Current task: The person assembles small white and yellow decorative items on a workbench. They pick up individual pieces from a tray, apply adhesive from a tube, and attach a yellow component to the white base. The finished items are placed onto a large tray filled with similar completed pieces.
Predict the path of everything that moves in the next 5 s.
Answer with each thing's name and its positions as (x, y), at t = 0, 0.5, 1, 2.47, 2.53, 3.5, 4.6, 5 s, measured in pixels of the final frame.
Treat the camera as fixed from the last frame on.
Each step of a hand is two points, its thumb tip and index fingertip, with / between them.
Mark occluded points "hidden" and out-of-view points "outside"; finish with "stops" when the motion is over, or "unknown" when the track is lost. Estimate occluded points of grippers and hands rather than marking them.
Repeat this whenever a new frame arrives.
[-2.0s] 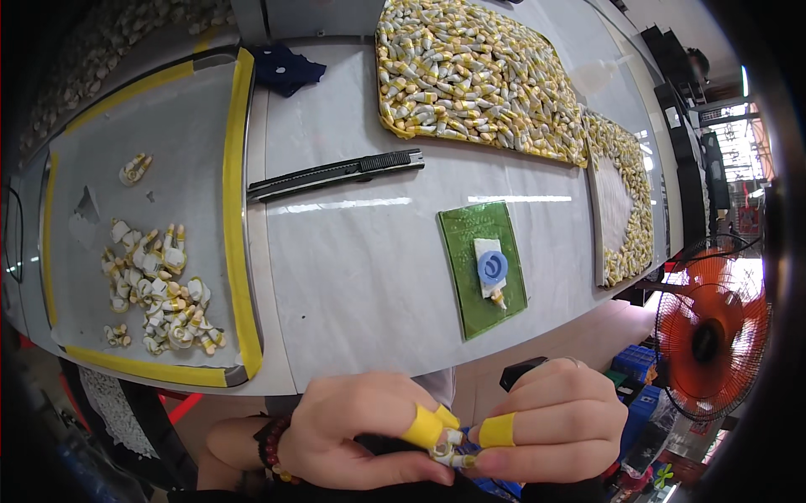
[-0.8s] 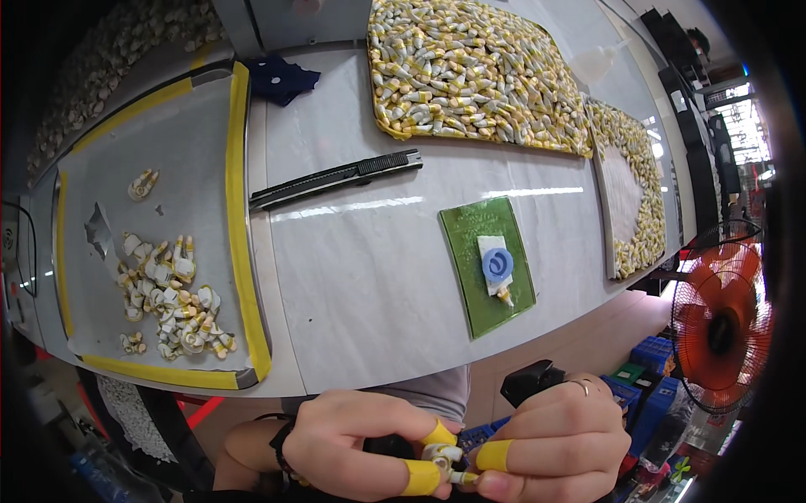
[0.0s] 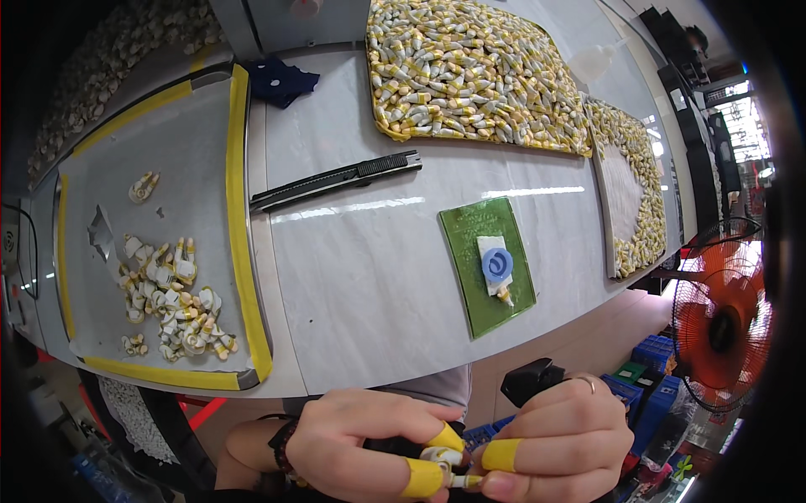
white and yellow figurine body: (441, 460) (451, 448) (438, 451) (360, 445) (361, 446) (376, 466) (397, 463) (409, 465)
white and yellow figurine arm: (465, 480) (466, 468) (461, 439) (379, 472) (380, 469) (379, 489) (422, 484) (436, 477)
white and yellow figurine arm: hidden hidden hidden hidden (617, 190) (509, 259) (436, 462) (434, 455)
left hand: (434, 481)/(429, 476) (435, 480)/(435, 433) (405, 431)/(417, 463) (364, 478)/(387, 426) (362, 481)/(388, 428) (365, 500)/(393, 447) (398, 483)/(403, 438) (422, 470)/(424, 438)
right hand: (487, 479)/(492, 476) (482, 461)/(488, 464) (463, 447)/(482, 428) (636, 174)/(630, 163) (626, 189)/(619, 175) (536, 278)/(523, 258) (469, 465)/(472, 461) (453, 452)/(455, 457)

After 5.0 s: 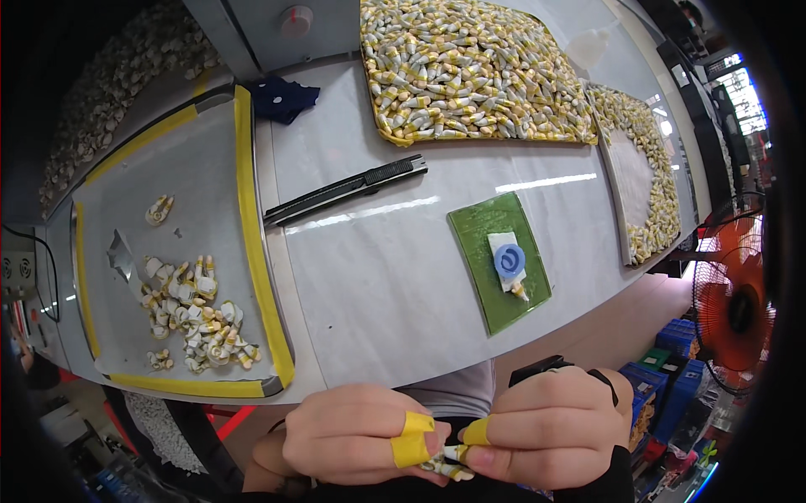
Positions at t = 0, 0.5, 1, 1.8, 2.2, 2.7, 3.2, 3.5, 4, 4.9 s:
white and yellow figurine body: (435, 463) (441, 467) (446, 476) (432, 450) (447, 451) (232, 384) (189, 202) stops
left hand: (444, 466)/(444, 435) (434, 458)/(441, 444) (443, 466)/(445, 448) (434, 464)/(436, 425) (443, 466)/(441, 435) (236, 408)/(213, 378) (201, 78)/(193, 55) (138, 170)/(161, 179) (413, 467)/(418, 435) (404, 486)/(441, 428)
right hand: (474, 448)/(474, 453) (474, 458)/(467, 454) (474, 462)/(471, 461) (453, 454)/(461, 439) (458, 454)/(466, 442) (478, 451)/(508, 418) (517, 422)/(547, 395) (602, 260)/(615, 238) (544, 132)/(549, 120) (595, 176)/(588, 157)

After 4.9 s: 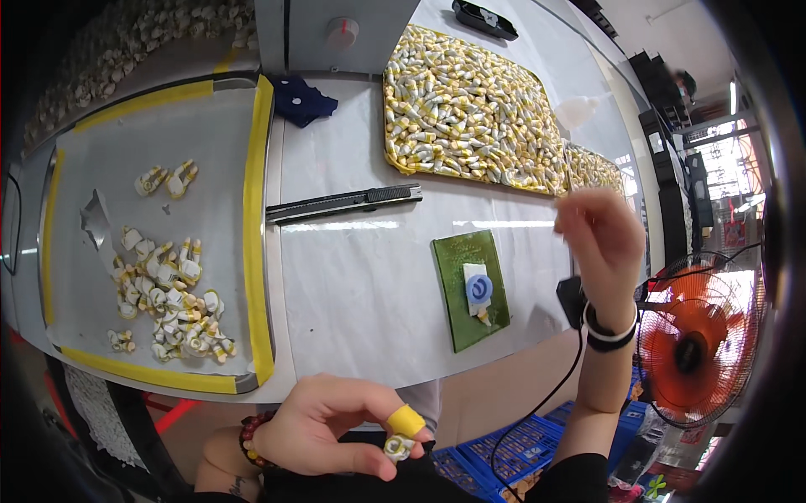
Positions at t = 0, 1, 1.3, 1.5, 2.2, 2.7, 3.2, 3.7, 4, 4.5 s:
white and yellow figurine body: (398, 448) (400, 441) (401, 440) (415, 426) (432, 431) (424, 415) (431, 447) (430, 456) (430, 456) (440, 456)
white and yellow figurine arm: (558, 231) (483, 301) (483, 301) (495, 304) (449, 422) (440, 422) (447, 451) (453, 459) (452, 460) (465, 463)
left hand: (391, 481)/(415, 430) (389, 471)/(411, 423) (375, 459)/(417, 424) (392, 426)/(429, 420) (419, 414)/(433, 435) (420, 432)/(426, 415) (427, 471)/(428, 448) (434, 477)/(423, 451) (437, 476)/(424, 450) (440, 476)/(436, 441)
right hand: (560, 223)/(557, 207) (507, 312)/(498, 304) (509, 309)/(502, 301) (507, 321)/(511, 311) (472, 424)/(466, 426) (458, 431)/(452, 416) (466, 449)/(467, 452) (470, 454)/(481, 458) (471, 460)/(481, 460) (473, 451)/(476, 446)

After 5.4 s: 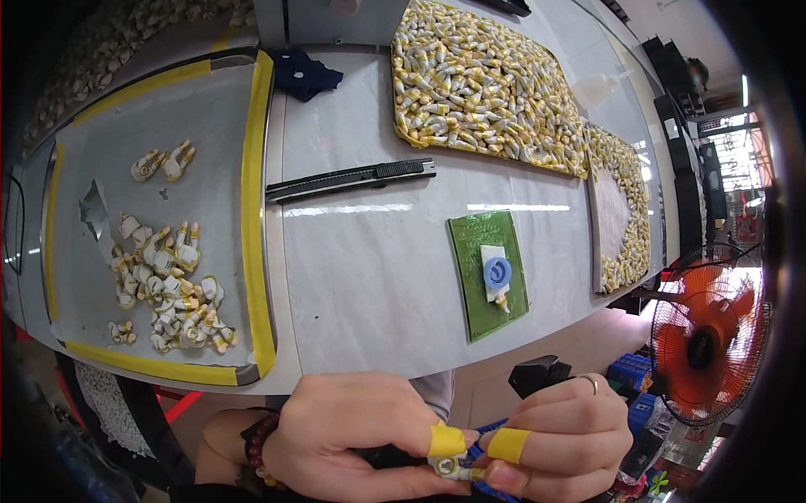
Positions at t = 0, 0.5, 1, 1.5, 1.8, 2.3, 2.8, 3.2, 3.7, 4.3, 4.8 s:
white and yellow figurine body: (446, 467) (438, 426) (454, 431) (461, 455) (459, 463) (457, 453) (459, 455) (447, 428) (459, 432) (462, 422) (473, 417)
white and yellow figurine arm: (471, 474) (459, 416) (477, 417) (474, 449) (474, 456) (472, 447) (471, 437) (469, 429) (483, 438) (482, 429) (492, 425)
left hand: (454, 480)/(453, 445) (414, 439)/(449, 423) (437, 430)/(458, 425) (443, 457)/(452, 449) (453, 460)/(452, 460) (455, 443)/(451, 451) (452, 443)/(455, 445) (446, 461)/(469, 405) (441, 444)/(460, 407) (453, 430)/(441, 411) (455, 440)/(476, 406)
right hand: (482, 463)/(512, 467) (519, 399)/(536, 367) (623, 302)/(628, 280) (500, 436)/(487, 446) (493, 439)/(489, 453) (485, 432)/(483, 437) (493, 434)/(484, 441) (494, 432)/(480, 430) (487, 446)/(489, 440) (478, 441)/(488, 437) (467, 439)/(499, 428)

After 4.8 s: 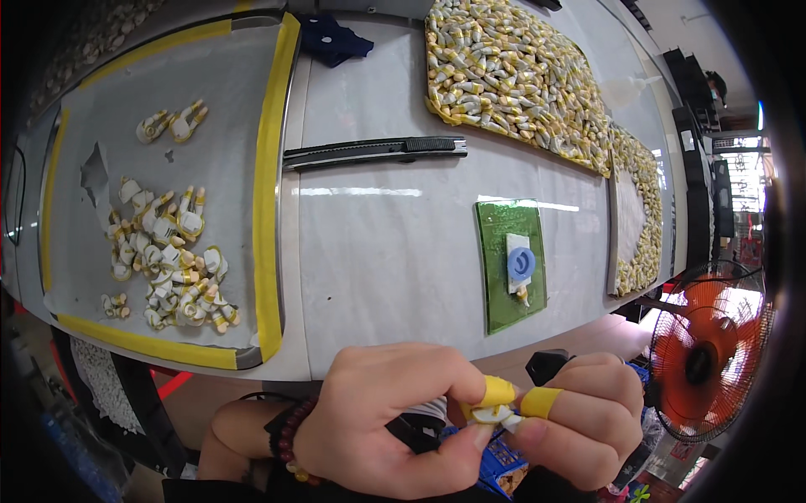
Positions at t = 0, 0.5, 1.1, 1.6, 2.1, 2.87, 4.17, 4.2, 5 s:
white and yellow figurine body: (491, 414) (477, 424) (465, 413) (461, 433) (417, 421) (453, 390) (482, 409) (481, 407) (478, 418)
white and yellow figurine arm: (511, 423) (507, 419) (495, 402) (477, 423) (530, 272) (570, 361) (526, 415) (515, 412) (500, 415)
left hand: (471, 437)/(496, 401) (473, 434)/(483, 398) (470, 426)/(465, 402) (451, 445)/(449, 429) (433, 436)/(444, 423) (434, 380)/(472, 378) (473, 408)/(490, 392) (468, 404)/(488, 394) (467, 410)/(483, 409)
right hand: (483, 437)/(522, 426) (491, 422)/(522, 415) (510, 395)/(504, 391) (493, 422)/(489, 419) (551, 279)/(554, 278) (561, 343)/(580, 344) (556, 429)/(557, 411) (542, 422)/(544, 408) (509, 424)/(511, 416)

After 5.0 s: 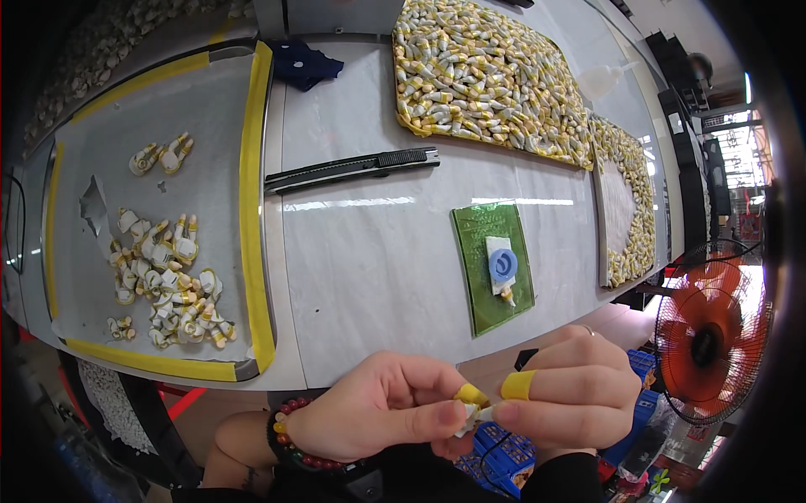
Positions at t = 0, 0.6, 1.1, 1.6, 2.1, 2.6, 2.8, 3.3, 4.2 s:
white and yellow figurine body: (467, 417) (473, 428) (472, 418) (462, 433) (465, 440) (466, 442) (466, 440) (472, 435) (408, 433)
white and yellow figurine arm: (486, 414) (485, 419) (487, 423) (486, 445) (488, 451) (489, 452) (488, 452) (491, 444) hidden
left hand: (453, 410)/(474, 409) (454, 413)/(480, 420) (460, 439)/(478, 413) (461, 460)/(480, 421) (463, 462)/(474, 428) (467, 462)/(474, 432) (467, 462)/(474, 432) (464, 463)/(485, 416) (362, 444)/(436, 417)
right hand: (496, 422)/(496, 415) (487, 431)/(490, 419) (491, 438)/(502, 419) (499, 441)/(510, 446) (502, 443)/(509, 447) (502, 444)/(510, 449) (502, 443)/(510, 449) (500, 439)/(510, 435) (632, 232)/(634, 217)

